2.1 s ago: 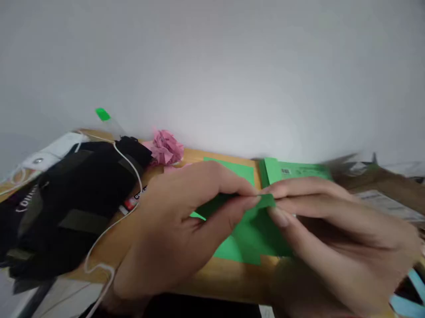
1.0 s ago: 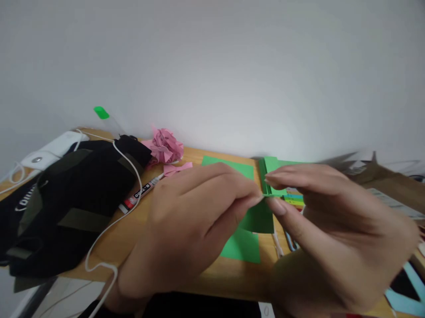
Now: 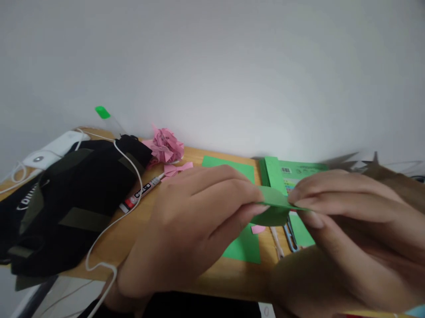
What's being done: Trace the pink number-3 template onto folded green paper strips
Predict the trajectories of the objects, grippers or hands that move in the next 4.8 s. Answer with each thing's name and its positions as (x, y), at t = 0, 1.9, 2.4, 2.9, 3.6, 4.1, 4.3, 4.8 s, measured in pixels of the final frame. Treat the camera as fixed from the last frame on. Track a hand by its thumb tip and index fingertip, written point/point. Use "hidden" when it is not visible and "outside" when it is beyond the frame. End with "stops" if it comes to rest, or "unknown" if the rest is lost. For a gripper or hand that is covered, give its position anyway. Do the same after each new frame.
green paper sheet with folds: (274, 209) (295, 231) (299, 219) (306, 231) (214, 291) (219, 260) stops
left hand: (271, 203)/(265, 213) (269, 202)/(262, 204) (275, 208)/(277, 200) (293, 227)/(294, 193) (225, 271)/(223, 265) (237, 294)/(244, 274) (233, 283)/(241, 260) (234, 274)/(240, 252)

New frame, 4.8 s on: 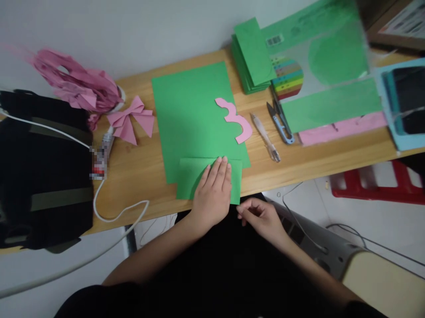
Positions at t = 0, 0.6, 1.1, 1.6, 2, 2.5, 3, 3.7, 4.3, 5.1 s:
green paper sheet with folds: (208, 179) (210, 178) (215, 178) (208, 180) (211, 180) (217, 180) (217, 182) (219, 182) (226, 175) (224, 168)
left hand: (226, 185)/(229, 166) (227, 185)/(230, 165) (220, 184)/(209, 161) (199, 184)/(188, 158) (200, 184)/(190, 160) (213, 159)/(209, 156) (200, 162)/(187, 171) (201, 161)/(193, 176) (214, 187)/(202, 162) (220, 174)/(216, 151)
right hand: (235, 208)/(241, 216) (231, 185)/(227, 159) (235, 188)/(239, 159) (239, 192)/(242, 162) (242, 201)/(233, 192) (264, 178)/(249, 186) (264, 154)/(239, 140) (240, 150)/(240, 149) (223, 144)/(228, 145) (222, 146)/(236, 158)

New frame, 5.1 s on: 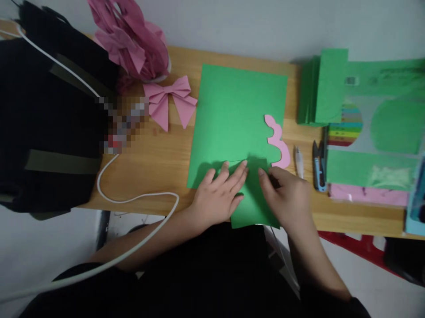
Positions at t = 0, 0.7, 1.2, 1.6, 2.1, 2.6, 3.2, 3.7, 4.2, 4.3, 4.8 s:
green paper sheet with folds: (252, 193) (253, 194) (251, 196) (244, 198) (243, 198) (243, 195) stops
left hand: (243, 194)/(247, 169) (242, 195)/(239, 168) (239, 195)/(234, 170) (232, 194)/(232, 172) (230, 194)/(232, 172) (224, 191)/(225, 170) stops
right hand: (261, 171)/(271, 189) (267, 171)/(267, 186) (276, 182)/(263, 180) (239, 200)/(236, 172) (230, 198)/(229, 171) (228, 191)/(227, 167) (220, 190)/(223, 165) (220, 191)/(223, 166) (220, 191)/(224, 164) stops

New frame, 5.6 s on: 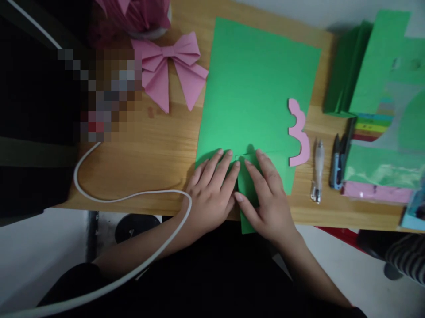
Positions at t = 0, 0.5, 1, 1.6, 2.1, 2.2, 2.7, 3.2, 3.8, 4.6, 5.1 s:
green paper sheet with folds: (260, 191) (261, 186) (261, 184) (262, 185) (262, 185) (262, 185) (265, 188) (270, 190) (267, 193) stops
left hand: (237, 188)/(238, 165) (240, 189)/(238, 164) (237, 187)/(238, 164) (235, 185)/(238, 163) (234, 188)/(239, 165) (234, 188)/(239, 165) (233, 185)/(241, 167) (236, 185)/(240, 167) (233, 183)/(240, 167) (243, 182)/(248, 165) (246, 183)/(252, 165)
right hand: (237, 194)/(244, 161) (245, 198)/(252, 164) (247, 194)/(253, 162) (247, 194)/(252, 161) (245, 195)/(252, 162) (244, 195)/(251, 161) (240, 200)/(247, 165) (238, 203)/(259, 157) (244, 197)/(249, 163) (251, 191)/(248, 165) (250, 192)/(259, 156)

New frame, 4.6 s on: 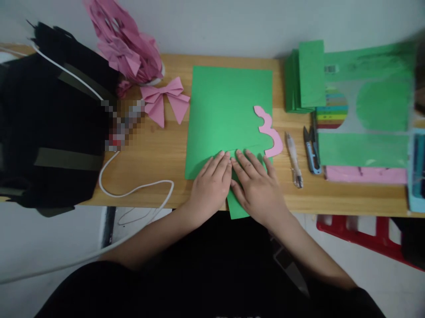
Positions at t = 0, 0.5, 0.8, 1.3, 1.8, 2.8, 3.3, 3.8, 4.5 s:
green paper sheet with folds: (246, 180) (246, 180) (247, 181) (247, 181) (248, 179) (248, 182) (248, 182) (248, 183) (270, 174)
left hand: (226, 173)/(231, 161) (229, 174)/(233, 160) (230, 174)/(238, 159) (229, 173)/(235, 160) (232, 184)/(236, 159) (235, 192)/(235, 159) (234, 193)/(239, 164) (235, 193)/(239, 164) (235, 194)/(230, 150)
right hand: (232, 179)/(230, 159) (231, 179)/(235, 150) (231, 185)/(237, 155) (230, 197)/(237, 163) (235, 218)/(240, 181) (244, 231)/(247, 209) (247, 237)/(249, 219) (249, 226)/(253, 214) (308, 204)/(293, 173)

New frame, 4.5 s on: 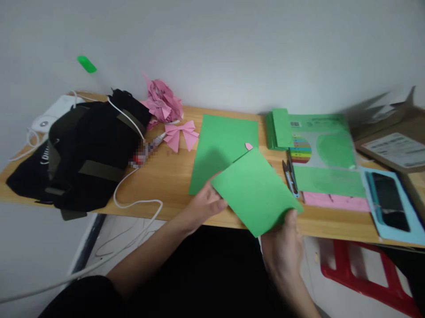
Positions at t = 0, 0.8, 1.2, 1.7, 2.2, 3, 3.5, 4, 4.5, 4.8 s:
green paper sheet with folds: (256, 191) (234, 200) (236, 202) (236, 200) (234, 194) (235, 199) (235, 202) (236, 201) (230, 191) (230, 190)
left hand: (230, 198)/(228, 172) (220, 184)/(219, 171) (206, 180)/(212, 171) (204, 202)/(216, 196) (201, 197)/(213, 191) (197, 200)/(208, 202) (218, 228)/(217, 195) (213, 213)/(216, 187) (206, 207)/(212, 196) (205, 208)/(210, 196)
right hand: (286, 217)/(275, 193) (228, 221)/(231, 188) (231, 214)/(220, 196) (229, 214)/(220, 197) (227, 209)/(220, 196) (219, 224)/(216, 196) (217, 225)/(216, 201) (226, 217)/(217, 207) (222, 190)/(231, 191) (221, 182)/(231, 189)

